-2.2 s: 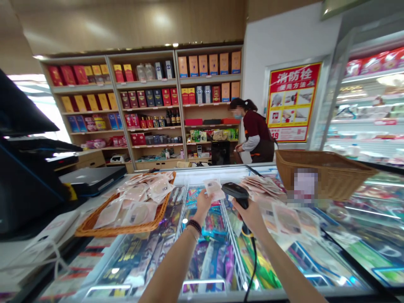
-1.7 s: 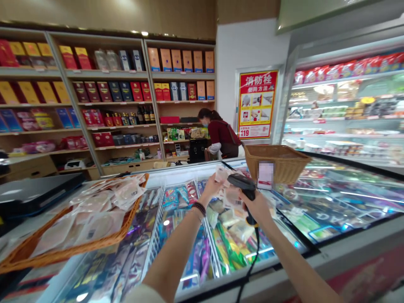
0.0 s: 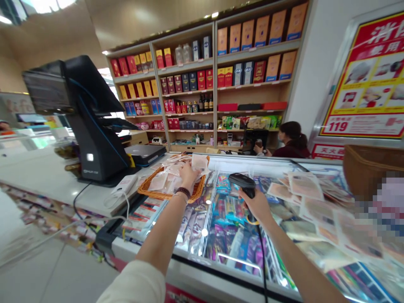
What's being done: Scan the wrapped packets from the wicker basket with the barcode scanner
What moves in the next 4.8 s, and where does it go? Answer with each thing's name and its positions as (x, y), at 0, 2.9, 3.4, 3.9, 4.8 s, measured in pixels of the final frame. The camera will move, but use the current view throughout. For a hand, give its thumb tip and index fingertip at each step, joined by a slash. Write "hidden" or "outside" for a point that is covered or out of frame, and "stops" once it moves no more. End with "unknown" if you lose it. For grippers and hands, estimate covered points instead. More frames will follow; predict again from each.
black handheld barcode scanner: (244, 183) (299, 190) (341, 204) (276, 179) (255, 184)
clear wrapped flat packet: (199, 163) (255, 171) hidden hidden hidden
left hand: (199, 171)/(192, 166) (258, 173)/(252, 173) unknown
right hand: (238, 189)/(242, 196) (290, 192)/(292, 203) (328, 206)/(330, 220) (269, 183)/(271, 192) (248, 189)/(253, 195)

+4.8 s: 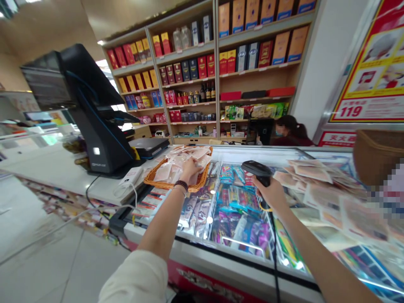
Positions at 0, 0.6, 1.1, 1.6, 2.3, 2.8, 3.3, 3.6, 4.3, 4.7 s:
black handheld barcode scanner: (258, 172) (262, 173) (265, 172) (270, 175) (298, 177) (349, 193) (279, 169) (254, 170) (257, 171) (266, 173)
clear wrapped flat packet: (194, 164) (217, 161) (239, 157) (240, 160) (251, 157) (291, 171) hidden hidden hidden hidden
clear wrapped flat packet: hidden hidden hidden hidden hidden hidden hidden hidden (194, 154) (210, 159)
right hand: (252, 177)/(256, 183) (256, 178)/(259, 185) (259, 177)/(262, 184) (266, 181)/(269, 188) (291, 182)/(293, 193) (335, 196)/(337, 211) (272, 175)/(276, 184) (249, 176)/(253, 183) (251, 177)/(255, 185) (260, 177)/(263, 184)

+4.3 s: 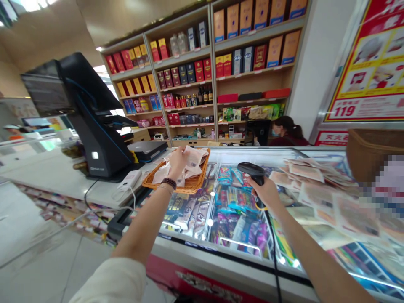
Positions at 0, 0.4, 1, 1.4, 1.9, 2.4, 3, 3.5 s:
black handheld barcode scanner: (252, 172) (262, 173) (262, 177) (263, 176) (295, 177) (325, 180) (257, 168) (251, 172)
clear wrapped flat packet: (192, 156) (207, 160) (234, 168) (234, 169) (244, 165) (274, 171) hidden hidden
right hand: (247, 178)/(251, 185) (255, 177)/(259, 184) (260, 183)/(264, 190) (260, 183)/(264, 190) (290, 183)/(292, 193) (316, 186)/(319, 197) (252, 174)/(257, 182) (246, 179)/(250, 185)

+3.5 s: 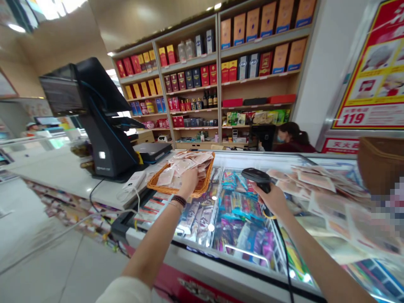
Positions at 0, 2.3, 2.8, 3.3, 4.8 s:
black handheld barcode scanner: (258, 178) (270, 180) (302, 182) (334, 187) (258, 176)
clear wrapped flat packet: (187, 167) (241, 172) (260, 174) (279, 177) hidden
left hand: (196, 174)/(197, 175) (243, 175)/(237, 172) unknown
right hand: (253, 185)/(257, 191) (265, 185)/(269, 193) (295, 187)/(295, 198) (321, 186)/(317, 201) (250, 181)/(253, 189)

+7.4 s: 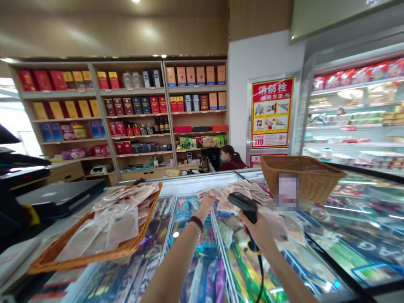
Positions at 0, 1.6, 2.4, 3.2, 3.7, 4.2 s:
black handheld barcode scanner: (244, 205) (197, 206) (210, 205) (207, 209) (234, 201) (250, 203)
clear wrapped flat packet: (124, 225) (123, 225) (192, 205) (191, 206) (197, 197) (223, 198)
right hand: (238, 210)/(242, 222) (189, 214)/(196, 218) (204, 211)/(210, 217) (204, 217)/(208, 224) (227, 206)/(231, 215) (242, 204)/(245, 216)

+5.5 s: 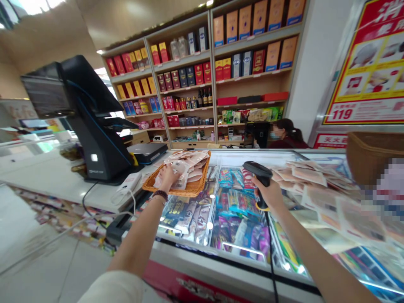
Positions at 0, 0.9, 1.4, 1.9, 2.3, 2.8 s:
black handheld barcode scanner: (259, 172) (265, 173) (268, 174) (263, 177) (263, 177) (309, 177)
clear wrapped flat packet: (170, 174) (214, 158) (242, 171) (242, 174) (241, 173) (254, 166)
left hand: (178, 174)/(170, 165) (211, 157)/(208, 157) (242, 174)/(236, 170) (241, 177)/(237, 172) (241, 177)/(235, 171) (255, 165)/(250, 164)
right hand: (250, 177)/(254, 182) (255, 177)/(260, 183) (260, 178)/(262, 187) (258, 182)/(261, 191) (258, 182)/(261, 191) (299, 180)/(300, 193)

